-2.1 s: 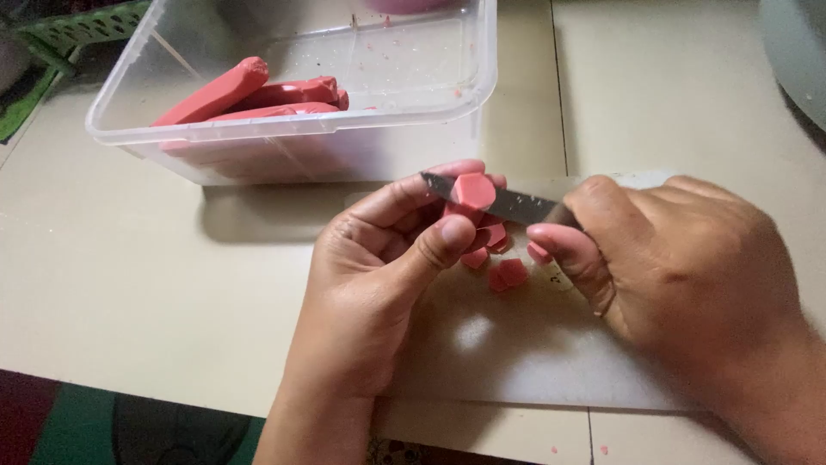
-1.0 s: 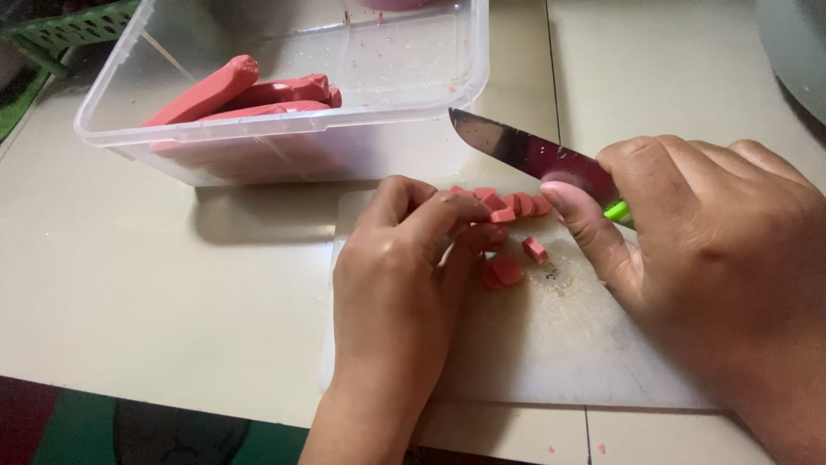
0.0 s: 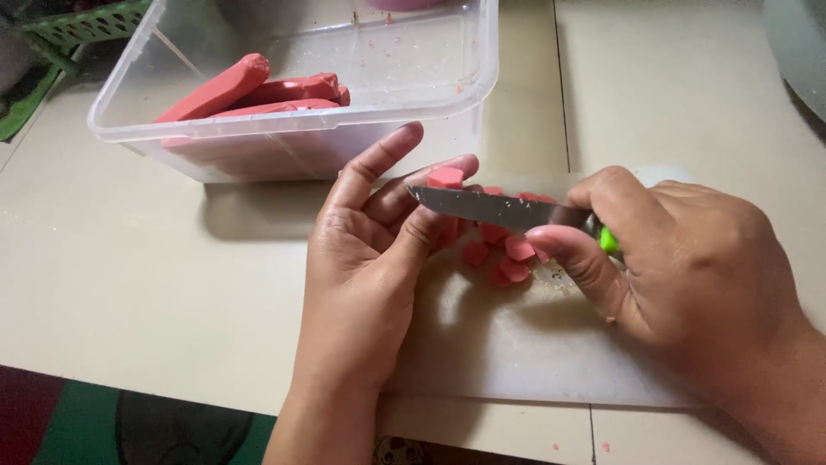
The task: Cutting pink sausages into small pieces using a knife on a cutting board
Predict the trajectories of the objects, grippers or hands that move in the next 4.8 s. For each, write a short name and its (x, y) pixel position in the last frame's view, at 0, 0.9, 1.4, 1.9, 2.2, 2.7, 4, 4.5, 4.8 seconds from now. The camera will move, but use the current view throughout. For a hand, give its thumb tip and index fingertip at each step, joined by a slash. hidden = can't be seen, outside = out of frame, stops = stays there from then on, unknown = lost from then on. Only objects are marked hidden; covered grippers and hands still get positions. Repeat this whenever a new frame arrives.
knife with green handle: (532, 214) (534, 211) (563, 182) (552, 190) (575, 165) (580, 162) (530, 217) (542, 204) (562, 182)
pink sausage piece: (445, 207) (456, 221) (435, 223) (431, 218) (430, 215) (430, 210) (465, 208) (468, 214) (452, 220)
left hand: (436, 197)/(411, 136) (446, 201)/(414, 185) (416, 184)/(450, 162) (474, 179)/(468, 228) (505, 216)/(500, 207) (479, 198)/(457, 155) (465, 212)/(470, 160) (476, 220)/(486, 165) (440, 178)/(471, 183)
right hand: (542, 243)/(582, 220) (542, 239)/(590, 228) (543, 204)/(617, 199) (532, 205)/(619, 202) (552, 182)/(640, 181) (564, 179)/(629, 183) (541, 242)/(596, 236) (536, 229)/(607, 223) (542, 204)/(621, 197)

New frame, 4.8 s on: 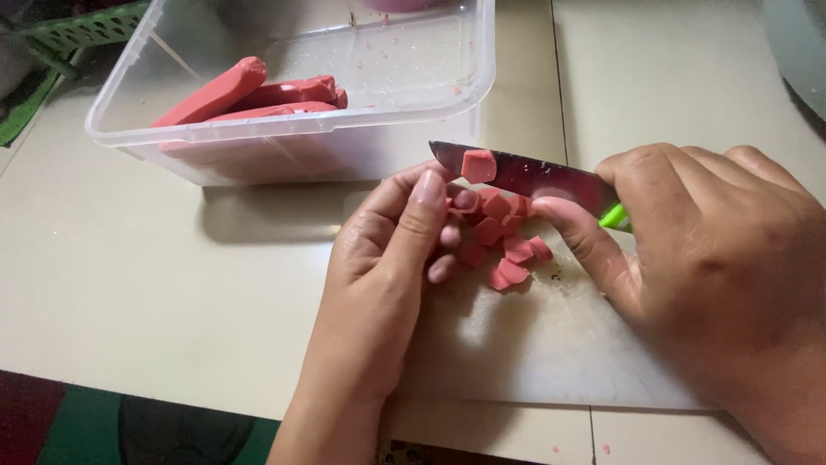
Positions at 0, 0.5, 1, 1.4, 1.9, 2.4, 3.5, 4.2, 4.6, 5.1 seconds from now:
knife with green handle: (559, 183) (556, 185) (565, 176) (553, 190) (536, 217) (538, 217) (561, 180) (569, 170) (558, 186) (546, 211)
pink sausage piece: (448, 223) (421, 231) (422, 211) (422, 195) (450, 195) (454, 198) hidden hidden (422, 199) (450, 201)
left hand: (436, 181)/(467, 185) (479, 190)/(480, 215) (489, 223)/(478, 180) (428, 201)/(429, 137) (454, 206)/(423, 135) (458, 212)/(426, 137) (433, 170)/(487, 162) (492, 223)/(500, 203) (423, 197)/(415, 157) (454, 215)/(409, 139)
right hand: (540, 206)/(619, 198) (529, 204)/(620, 205) (548, 190)/(626, 194) (557, 216)/(611, 212) (534, 239)/(597, 229) (535, 240)/(601, 238) (547, 200)/(625, 198) (561, 185)/(628, 189) (562, 210)/(613, 199) (542, 231)/(598, 230)

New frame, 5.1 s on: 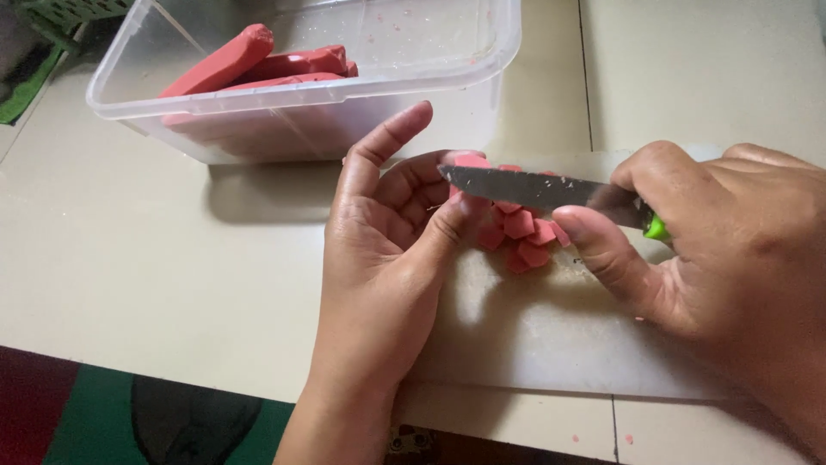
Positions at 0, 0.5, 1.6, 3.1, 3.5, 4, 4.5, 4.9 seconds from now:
knife with green handle: (568, 194) (568, 197) (560, 208) (589, 161) (555, 198) stops
pink sausage piece: (467, 181) (467, 180) (472, 194) (444, 199) (456, 166) (467, 171) stops
left hand: (472, 195)/(423, 114) (483, 205)/(414, 113) (500, 220)/(420, 133) (493, 202)/(485, 176) (452, 183)/(436, 124) (462, 189)/(478, 154) (471, 187)/(480, 155) (471, 188)/(480, 159)
right hand: (564, 214)/(624, 214) (560, 213)/(620, 224) (549, 227)/(630, 230) (563, 172)/(658, 186) (555, 223)/(612, 218) (559, 225)/(614, 226) (559, 219)/(618, 223) (557, 222)/(620, 223)

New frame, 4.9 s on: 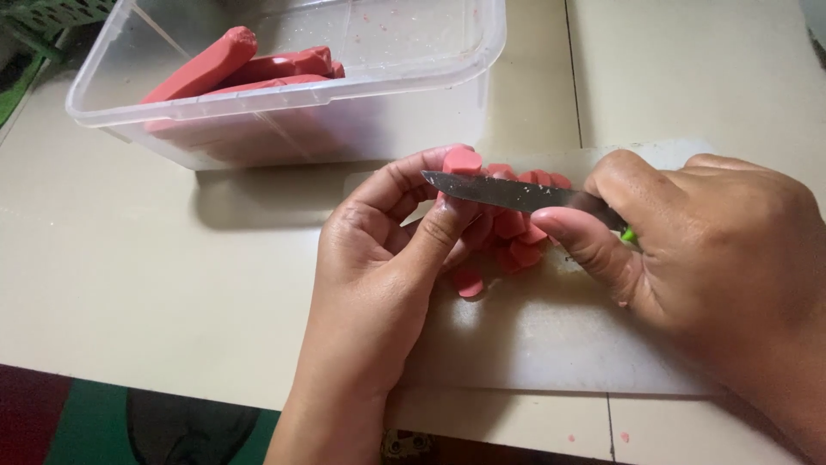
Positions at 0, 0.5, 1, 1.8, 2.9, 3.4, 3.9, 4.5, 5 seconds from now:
knife with green handle: (546, 198) (546, 194) (569, 168) (561, 177) (592, 145) (582, 164) (565, 182) (559, 194) (558, 198)
pink sausage piece: (460, 172) (458, 194) (450, 181) (437, 195) (456, 204) (455, 171) (462, 176) stops
left hand: (460, 190)/(469, 159) (467, 193)/(478, 167) (458, 193)/(462, 156) (485, 160)/(495, 207) (519, 203)/(497, 191) (467, 183)/(439, 126) (471, 188)/(460, 154) (472, 196)/(466, 151) (465, 198)/(463, 151)
right hand: (549, 221)/(612, 220) (547, 217)/(619, 219) (552, 192)/(635, 188) (540, 196)/(633, 193) (573, 161)/(656, 165) (573, 177)/(639, 193) (554, 204)/(620, 208) (550, 215)/(617, 221) (552, 223)/(620, 219)

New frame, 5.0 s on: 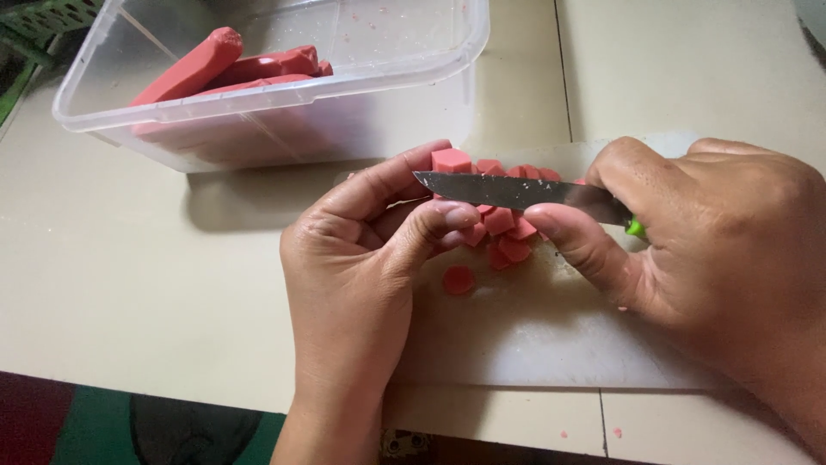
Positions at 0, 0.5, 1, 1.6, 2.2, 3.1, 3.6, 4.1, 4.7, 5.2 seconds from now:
knife with green handle: (546, 194) (546, 196) (546, 193) (556, 170) (543, 183) (577, 175) (572, 160) (541, 199) stops
pink sausage piece: (452, 172) (454, 185) (454, 199) (460, 195) (456, 185) (450, 173) (430, 208) (418, 192) (456, 187) (456, 188)
left hand: (450, 195)/(448, 149) (472, 209)/(455, 154) (472, 205)/(462, 160) (494, 209)/(484, 164) (461, 165)/(467, 179) (444, 166)/(455, 124) (478, 204)/(470, 194) (386, 179)/(404, 156) (449, 204)/(457, 154) (446, 202)/(455, 152)
right hand: (540, 219)/(609, 213) (540, 222)/(620, 220) (541, 216)/(619, 220) (540, 194)/(630, 198) (521, 198)/(624, 206) (542, 201)/(630, 201) (550, 182)/(646, 185) (537, 237)/(609, 215) (530, 233)/(608, 218) (528, 234)/(604, 214)

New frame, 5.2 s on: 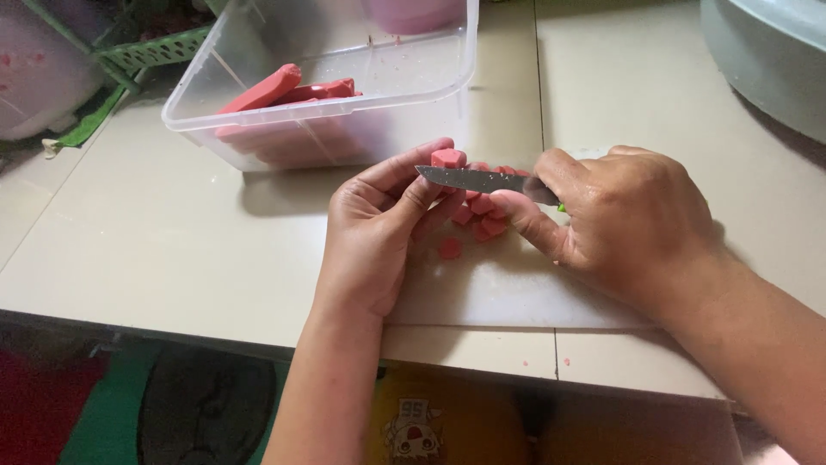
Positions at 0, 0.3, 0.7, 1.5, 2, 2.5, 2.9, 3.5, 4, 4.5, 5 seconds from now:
knife with green handle: (508, 183) (508, 185) (509, 184) (525, 160) (519, 171) (538, 147) (536, 147) (511, 176) stops
pink sausage piece: (448, 165) (449, 168) (452, 177) (423, 175) (416, 188) (433, 189) (431, 191) (438, 161) (438, 161) (441, 164) (446, 174)
left hand: (439, 170)/(449, 144) (442, 173)/(453, 144) (447, 175)/(459, 147) (415, 170)/(441, 136) (461, 147)/(449, 196) (467, 178)/(471, 175) (478, 182)/(468, 174) (430, 175)/(428, 135) (433, 169)/(437, 137) (438, 176)/(444, 142) (444, 181)/(452, 148)
right hand: (502, 207)/(560, 196) (501, 211)/(568, 200) (504, 206)/(563, 196) (501, 177)/(577, 178) (500, 179)/(574, 184) (516, 157)/(592, 168) (519, 161)/(594, 170) (504, 199)/(570, 195) stops

